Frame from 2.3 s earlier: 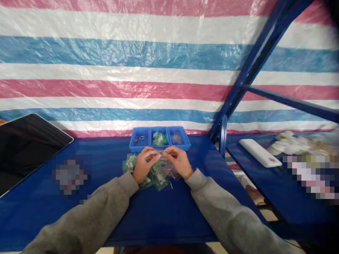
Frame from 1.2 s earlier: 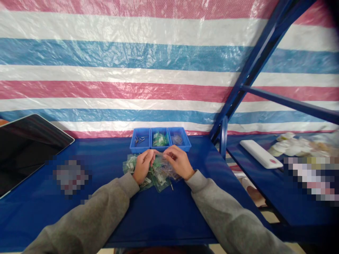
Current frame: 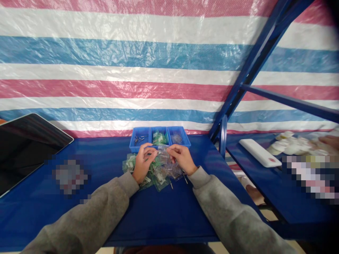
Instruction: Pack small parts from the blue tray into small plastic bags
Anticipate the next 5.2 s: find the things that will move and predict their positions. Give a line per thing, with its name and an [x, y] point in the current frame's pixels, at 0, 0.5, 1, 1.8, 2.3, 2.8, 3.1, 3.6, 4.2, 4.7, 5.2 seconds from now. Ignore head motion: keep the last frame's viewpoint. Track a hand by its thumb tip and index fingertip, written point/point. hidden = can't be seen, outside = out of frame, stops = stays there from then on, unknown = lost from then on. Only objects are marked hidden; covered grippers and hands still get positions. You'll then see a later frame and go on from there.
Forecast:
small clear plastic bag: [164, 153] [177, 139] hidden hidden hidden hidden hidden hidden hidden hidden hidden
small metal pin: hidden [171, 153] [168, 153] [161, 153] stops
left hand: [157, 154]/[153, 147] [156, 154]/[156, 150] [157, 155]/[157, 153] [157, 156]/[158, 157] [158, 156]/[159, 155] [156, 155]/[157, 157] [156, 154]/[157, 157] [157, 156]/[159, 155] [156, 155]/[158, 160] [159, 157]/[158, 155] [157, 155]/[158, 161]
right hand: [168, 150]/[169, 154] [172, 153]/[175, 155] [171, 150]/[171, 151] [165, 154]/[165, 159] [166, 153]/[167, 162] [163, 156]/[162, 155] [164, 156]/[162, 156] [165, 155]/[164, 153] [164, 156]/[163, 155] stops

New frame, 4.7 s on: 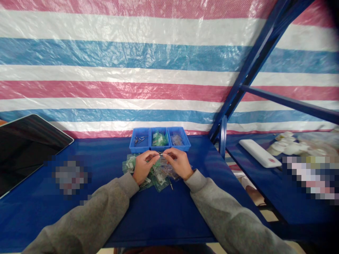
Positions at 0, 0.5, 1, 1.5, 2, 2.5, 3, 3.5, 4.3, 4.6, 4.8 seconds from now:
left hand: [159, 158]/[158, 156] [157, 156]/[158, 161] [156, 155]/[159, 153] [154, 153]/[157, 148] [159, 157]/[157, 156] [158, 158]/[157, 157] [158, 157]/[158, 155] [157, 156]/[158, 155] [157, 157]/[158, 154] [153, 153]/[154, 154] [155, 154]/[155, 154]

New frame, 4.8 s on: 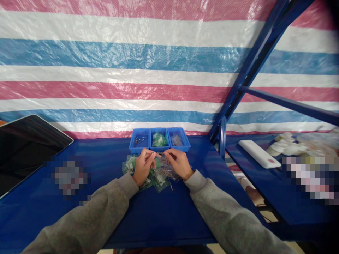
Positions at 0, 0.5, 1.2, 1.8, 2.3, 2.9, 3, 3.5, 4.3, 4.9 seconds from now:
small metal pin: [160, 154] [161, 152] [161, 153] [160, 153] [142, 138] hidden hidden hidden hidden hidden
small clear plastic bag: hidden hidden hidden hidden hidden hidden [166, 162] [164, 156] stops
left hand: [155, 154]/[155, 154] [155, 155]/[159, 149] [157, 157]/[158, 155] [156, 155]/[157, 158] [140, 136]/[138, 131] [154, 152]/[157, 150] [154, 152]/[157, 150] [155, 152]/[158, 150] [159, 157]/[160, 156] [160, 157]/[161, 156]
right hand: [166, 153]/[163, 156] [167, 153]/[164, 155] [165, 154]/[164, 155] [166, 153]/[164, 156] [166, 153]/[164, 156] [166, 160]/[166, 157] [164, 166]/[163, 159] [167, 153]/[164, 155] [163, 156]/[163, 157] [163, 156]/[164, 159]

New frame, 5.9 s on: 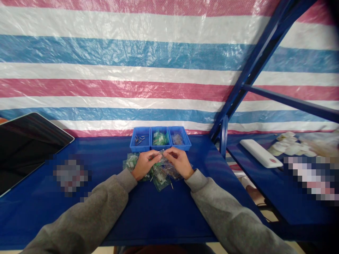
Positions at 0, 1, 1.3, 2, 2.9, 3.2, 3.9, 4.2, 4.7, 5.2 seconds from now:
small clear plastic bag: [163, 154] [162, 154] [162, 154] [180, 141] hidden hidden hidden hidden hidden hidden
left hand: [161, 157]/[162, 159] [160, 156]/[161, 154] [159, 155]/[160, 154] [155, 151]/[158, 149] [157, 152]/[159, 147] [161, 157]/[162, 156] [161, 157]/[162, 158] [161, 157]/[162, 159] [161, 157]/[161, 156] [159, 154]/[159, 154]
right hand: [165, 154]/[164, 155] [164, 155]/[164, 159] [162, 158]/[162, 160] [180, 142]/[182, 138] [167, 154]/[169, 154] [166, 153]/[167, 152] [165, 154]/[165, 155] [165, 154]/[164, 155] [165, 156]/[166, 158] [164, 156]/[163, 157]

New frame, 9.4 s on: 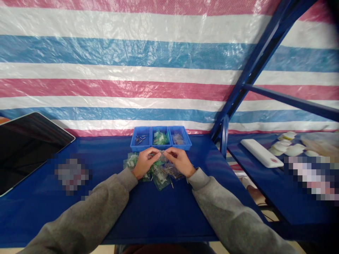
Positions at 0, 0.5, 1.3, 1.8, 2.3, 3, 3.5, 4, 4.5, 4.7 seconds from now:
small clear plastic bag: [162, 153] [162, 152] [162, 153] [178, 140] hidden hidden hidden hidden hidden hidden
small metal pin: hidden hidden hidden hidden [173, 155] [163, 152] stops
left hand: [160, 155]/[160, 156] [161, 156]/[161, 158] [162, 157]/[160, 164] [158, 152]/[159, 151] [159, 153]/[160, 154] [159, 154]/[160, 156] [159, 153]/[160, 155] [159, 154]/[159, 156] [158, 153]/[158, 161] [158, 152]/[160, 157]
right hand: [165, 154]/[164, 156] [164, 155]/[165, 158] [165, 153]/[165, 157] [181, 142]/[183, 138] [176, 157]/[176, 159] [167, 152]/[168, 154] [167, 152]/[167, 159] [166, 154]/[164, 159] [166, 153]/[165, 155] [166, 153]/[165, 159]

